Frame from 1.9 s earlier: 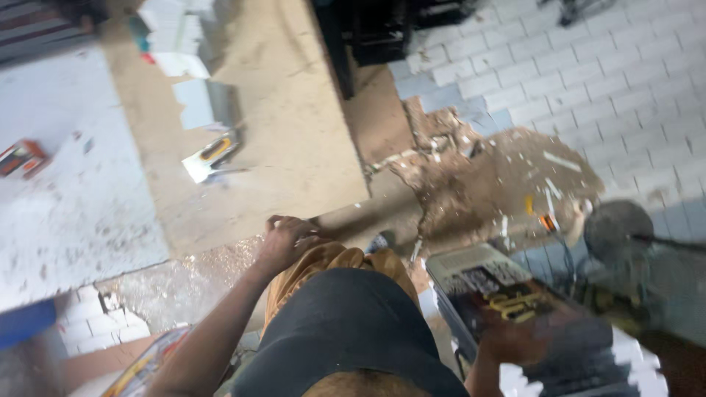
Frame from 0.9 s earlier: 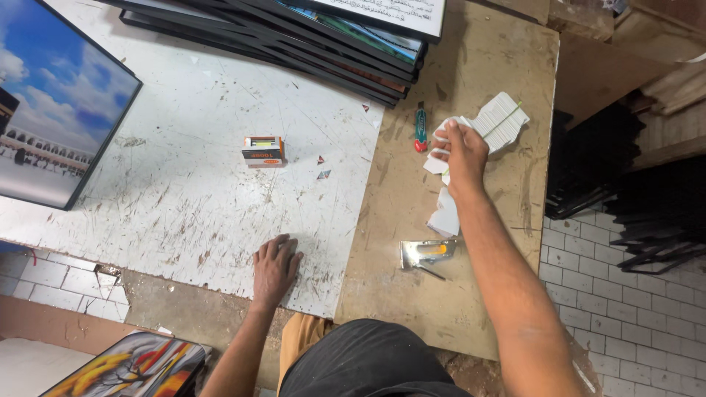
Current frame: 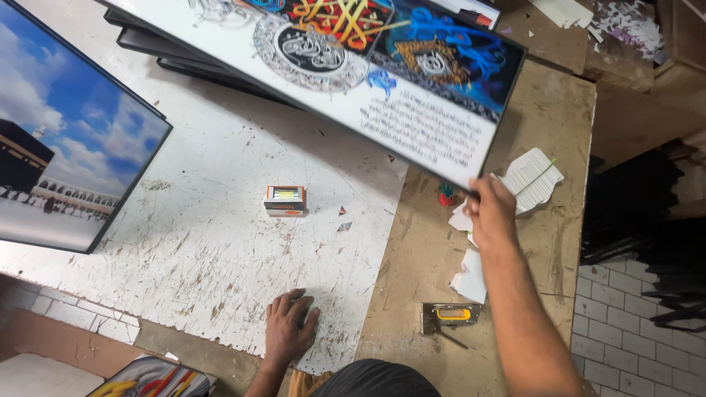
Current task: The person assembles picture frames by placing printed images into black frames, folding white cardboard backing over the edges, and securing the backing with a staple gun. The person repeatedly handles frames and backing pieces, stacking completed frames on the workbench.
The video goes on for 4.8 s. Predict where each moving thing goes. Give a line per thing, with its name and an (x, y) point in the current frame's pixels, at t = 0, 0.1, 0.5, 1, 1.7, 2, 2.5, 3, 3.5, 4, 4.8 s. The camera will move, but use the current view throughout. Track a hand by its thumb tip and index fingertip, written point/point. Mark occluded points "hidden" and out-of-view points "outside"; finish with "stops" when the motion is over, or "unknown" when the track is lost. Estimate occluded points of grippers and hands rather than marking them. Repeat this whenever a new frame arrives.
black-framed colorful calligraphy picture: (336, 44) (344, 80) (454, 230) (385, 316) (327, 391) outside outside outside outside outside outside
white cardboard corner piece: hidden hidden hidden hidden hidden hidden hidden (509, 305) outside outside outside
left hand: (314, 310)/(308, 299) (311, 293)/(308, 287) (290, 221)/(306, 210) (256, 281)/(278, 263) outside (353, 323)/(340, 276) outside outside outside outside outside
right hand: (474, 184)/(473, 185) (487, 239)/(479, 232) (635, 347)/(611, 341) outside outside outside (489, 318)/(501, 302) (522, 308)/(522, 305) outside outside outside

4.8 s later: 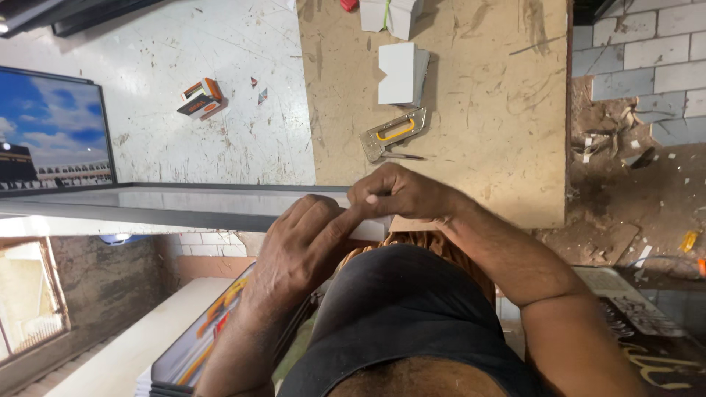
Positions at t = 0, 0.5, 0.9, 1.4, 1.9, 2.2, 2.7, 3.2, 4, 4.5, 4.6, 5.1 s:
black-framed colorful calligraphy picture: (165, 210) (143, 217) (152, 224) (163, 229) (154, 225) (144, 228) (112, 244) (153, 216) (147, 258) (116, 252) (110, 252) (117, 256)
metal staple gun with yellow grip: (396, 132) (370, 150) (361, 186) (368, 247) (346, 186) (345, 172) (349, 154) stops
white cardboard corner piece: (373, 228) (343, 252) (337, 271) (335, 285) (335, 280) (336, 279) (332, 265) (369, 245) (142, 290) (13, 315) (13, 307) (27, 306)
white cardboard corner piece: hidden hidden hidden hidden hidden hidden (363, 95) (448, 157) (156, 220) (125, 240) (121, 241) (132, 248)
left hand: (361, 246)/(369, 201) (342, 270)/(338, 241) (333, 282)/(330, 258) (328, 287)/(326, 267) (330, 286)/(325, 267) (329, 289)/(321, 265) (304, 277)/(297, 246) (181, 215)/(166, 211) (155, 240)/(138, 220) (154, 238)/(109, 223) (149, 236)/(104, 234) (149, 257)/(119, 237)
right hand: (368, 207)/(383, 217) (363, 179)/(361, 152) (362, 199)/(362, 198) (365, 261)/(373, 234) (349, 200)/(355, 180) (347, 171)/(351, 155) (373, 98)/(377, 101) (462, 192)/(475, 188) (141, 234)/(152, 223) (124, 248)/(105, 245) (124, 246)/(105, 243) (139, 254)/(126, 236)

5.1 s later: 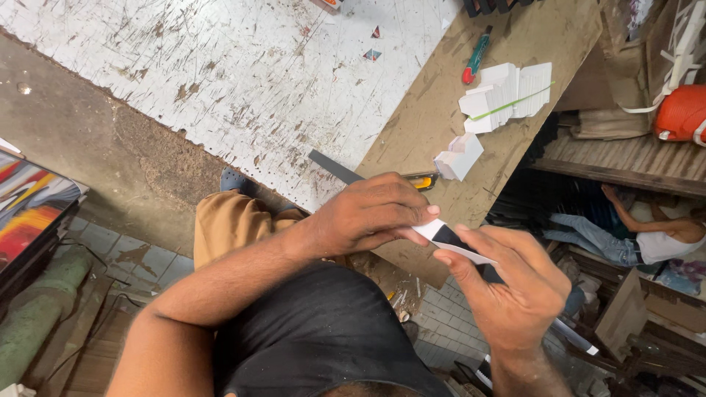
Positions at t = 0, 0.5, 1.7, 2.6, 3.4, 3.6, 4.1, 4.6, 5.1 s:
black-framed colorful calligraphy picture: (469, 256) (464, 293) (443, 305) (443, 284) (530, 259) (567, 213) (604, 215) (457, 215) (544, 244)
metal staple gun with yellow grip: (419, 182) (419, 182) (407, 252) (408, 171) hidden hidden hidden (404, 164) (404, 164)
white cardboard corner piece: (592, 351) hidden hidden hidden (665, 355) (684, 380) hidden hidden hidden
white cardboard corner piece: (447, 239) (421, 270) (372, 320) (377, 316) (446, 154) (617, 6) hidden hidden hidden
left hand: (419, 247)/(440, 213) (400, 274)/(430, 248) (357, 324)/(374, 303) (363, 321)/(375, 297) (372, 179)/(363, 164) (410, 172)/(387, 143) outside (451, 224)/(460, 205) (511, 295)/(520, 282)
right hand: (446, 250)/(470, 231) (417, 240)/(407, 260) (422, 269)/(415, 279) (403, 191)/(416, 177) (537, 260)/(556, 253) (621, 279)/(637, 280) (557, 274)/(582, 258) (386, 248)/(377, 243) (457, 187)/(470, 179)

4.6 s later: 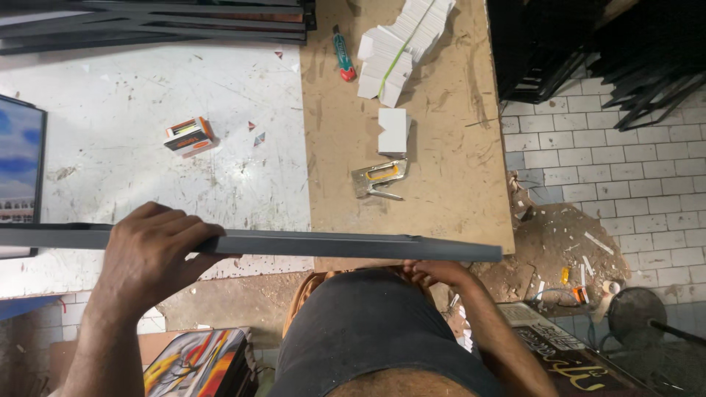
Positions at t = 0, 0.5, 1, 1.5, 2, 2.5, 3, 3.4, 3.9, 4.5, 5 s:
black-framed colorful calligraphy picture: (232, 243) (296, 206) (302, 190) (370, 179) (435, 172) (439, 173) (390, 188) (336, 198) (305, 227) (308, 234) (302, 237)
metal staple gun with yellow grip: (379, 175) (379, 175) (379, 175) (379, 175) (379, 175) (379, 175) (379, 175) (379, 175) (383, 212) (464, 255) (396, 231)
white cardboard corner piece: hidden hidden (396, 125) (522, 173) (512, 200) (514, 200) (492, 238) (485, 246) (466, 271) (465, 282) (465, 278)
left hand: (228, 254)/(212, 240) (435, 244)/(436, 221) (483, 247)/(491, 214) (510, 216)/(509, 185) (517, 205)/(526, 169) (513, 207)/(525, 190) (497, 245)/(505, 209) (477, 257)/(482, 235) (459, 277)/(458, 261) (456, 285)/(455, 270) (459, 285)/(455, 268)
right hand: (412, 258)/(407, 259) (409, 158)/(415, 139) (403, 132)/(399, 130) (539, 191)/(538, 188) (501, 212)/(517, 200) (509, 217)/(517, 200) (486, 223)/(476, 233) (390, 220)/(389, 209) (385, 216)/(385, 216) (492, 257)/(464, 248) (401, 246)/(412, 230)

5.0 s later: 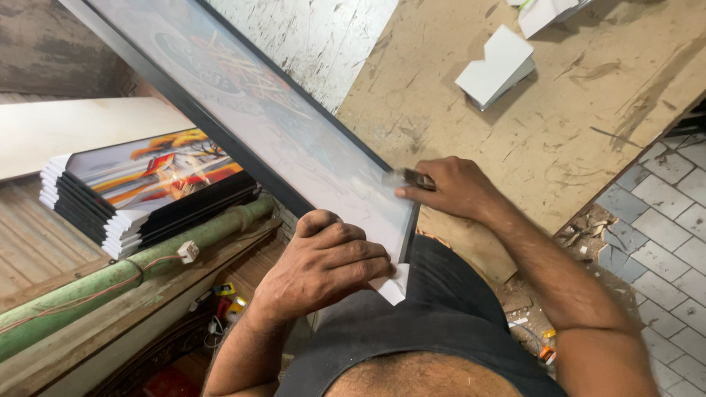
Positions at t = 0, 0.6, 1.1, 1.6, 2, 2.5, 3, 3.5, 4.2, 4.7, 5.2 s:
black-framed colorful calligraphy picture: (248, 110) (227, 101) (211, 71) (355, 154) (250, 133) (179, 101) (134, 59) (147, 72) (178, 104) (187, 123) (200, 126)
metal staple gun with yellow grip: (410, 180) (436, 132) (436, 132) (436, 132) (436, 132) (436, 132) (436, 132) (436, 132) (436, 132) (395, 131) (219, 163)
white cardboard corner piece: hidden hidden hidden hidden hidden (168, 59) (154, 48) (168, 52) (180, 49) (185, 54) (195, 59)
white cardboard corner piece: (392, 285) (395, 283) (421, 257) (343, 237) (244, 211) (14, 150) (6, 72) (27, 87) hidden hidden hidden
white cardboard corner piece: hidden (485, 67) (607, 102) (476, 158) (458, 127) (176, 73) (151, 58) (162, 64) (163, 134) (160, 154) (168, 165)
left hand: (381, 285)/(390, 268) (386, 284)/(395, 265) (269, 129)/(265, 99) (346, 141)/(366, 130) (189, 65)/(181, 41) (194, 83)/(186, 40) (174, 65)/(123, 23) (167, 88)/(158, 49) (153, 130)/(179, 126) (149, 148)/(175, 147) (158, 158)/(186, 155)
right hand: (401, 198)/(432, 191) (467, 102)/(484, 91) (624, 149)/(626, 143) (490, 215)/(500, 216) (461, 169)/(474, 183) (158, 83)/(175, 80) (162, 65)/(142, 48) (158, 66)/(168, 46) (358, 90)/(376, 95) (379, 143)/(393, 123) (164, 150)/(210, 180)

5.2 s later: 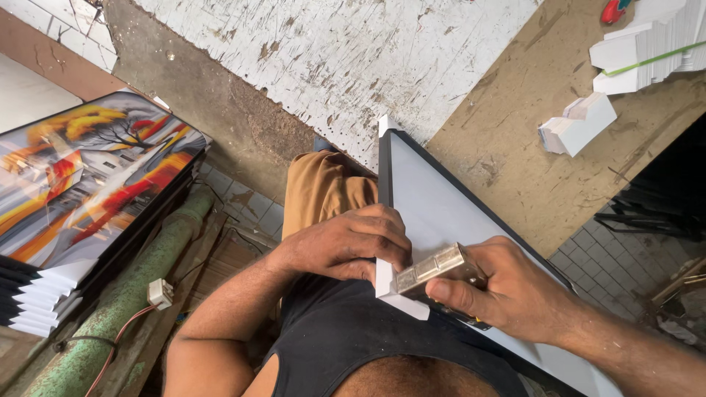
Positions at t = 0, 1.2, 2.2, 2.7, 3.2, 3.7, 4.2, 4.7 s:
black-framed colorful calligraphy picture: (474, 254) outside outside outside outside (470, 385) (487, 394) (476, 377)
metal staple gun with yellow grip: (441, 273) (448, 191) stops
white cardboard corner piece: (387, 125) hidden (599, 321) (522, 365) outside outside outside hidden
white cardboard corner piece: (397, 293) (430, 195) outside hidden hidden hidden hidden hidden
left hand: (378, 285)/(403, 270) (429, 199)/(445, 148) (562, 362)/(575, 366) outside (445, 299)/(462, 287) (448, 281)/(460, 269) (458, 279)/(468, 268) (504, 225)/(511, 212)
right hand: (434, 292)/(437, 297) (559, 343)/(586, 307) outside outside (451, 392)/outside (444, 386)/(443, 395) (452, 345)/(463, 354) (505, 308)/(510, 309)

